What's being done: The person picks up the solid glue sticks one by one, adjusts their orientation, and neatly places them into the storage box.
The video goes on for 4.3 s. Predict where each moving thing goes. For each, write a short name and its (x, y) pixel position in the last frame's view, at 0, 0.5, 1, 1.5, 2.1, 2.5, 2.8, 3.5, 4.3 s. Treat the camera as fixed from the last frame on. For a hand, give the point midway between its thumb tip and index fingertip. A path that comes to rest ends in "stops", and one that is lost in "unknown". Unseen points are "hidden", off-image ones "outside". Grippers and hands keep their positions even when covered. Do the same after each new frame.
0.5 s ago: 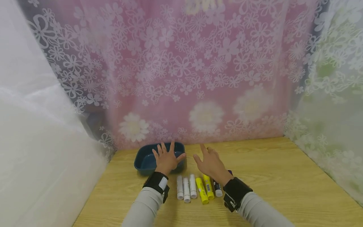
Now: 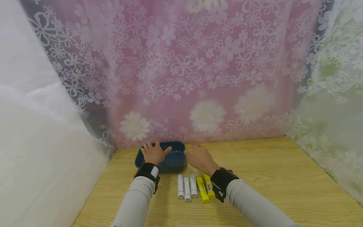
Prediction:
dark teal storage box: (161, 158) (161, 158) (162, 157) (161, 157) (161, 157) (164, 157) (170, 155) (185, 153) (197, 154)
left hand: (167, 142) (154, 146) (147, 156) (148, 157) unknown
right hand: (191, 146) (184, 148) (186, 155) (183, 157) (182, 157) (184, 157) (192, 155) (208, 153) (222, 152)

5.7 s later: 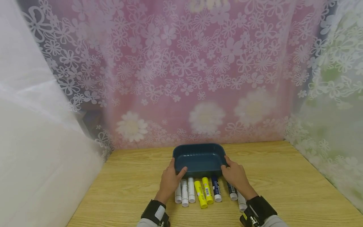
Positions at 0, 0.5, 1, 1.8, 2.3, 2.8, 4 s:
left hand: (182, 163) (178, 160) (174, 160) (178, 161) stops

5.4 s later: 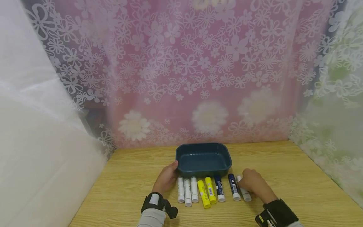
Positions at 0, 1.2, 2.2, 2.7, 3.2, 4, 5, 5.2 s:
white glue stick: (244, 189) (245, 189) (244, 179) (241, 166) (234, 149) (222, 140) (220, 156) hidden
right hand: (245, 184) (245, 182) (244, 174) (241, 163) (233, 148) (223, 140) (220, 153) (219, 155)

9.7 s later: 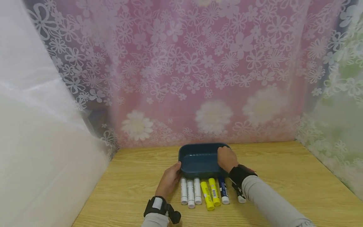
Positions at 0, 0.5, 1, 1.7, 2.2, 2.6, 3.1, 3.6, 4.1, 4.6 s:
navy blue glue stick: (240, 195) (240, 195) (240, 195) (240, 195) (240, 195) (240, 195) (236, 188) stops
right hand: (222, 156) (223, 155) (222, 153) (228, 149) (235, 162) (238, 174) (237, 182) (239, 184) stops

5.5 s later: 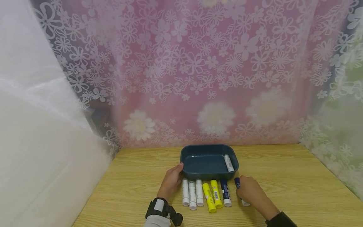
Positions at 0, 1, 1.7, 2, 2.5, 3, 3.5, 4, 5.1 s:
navy blue glue stick: (242, 192) (243, 190) (246, 184) (248, 178) (245, 169) (241, 159) (235, 152) (232, 146) (226, 149)
right hand: (242, 188) (244, 186) (246, 180) (249, 174) (246, 166) (242, 158) (237, 152) (233, 146) (228, 145)

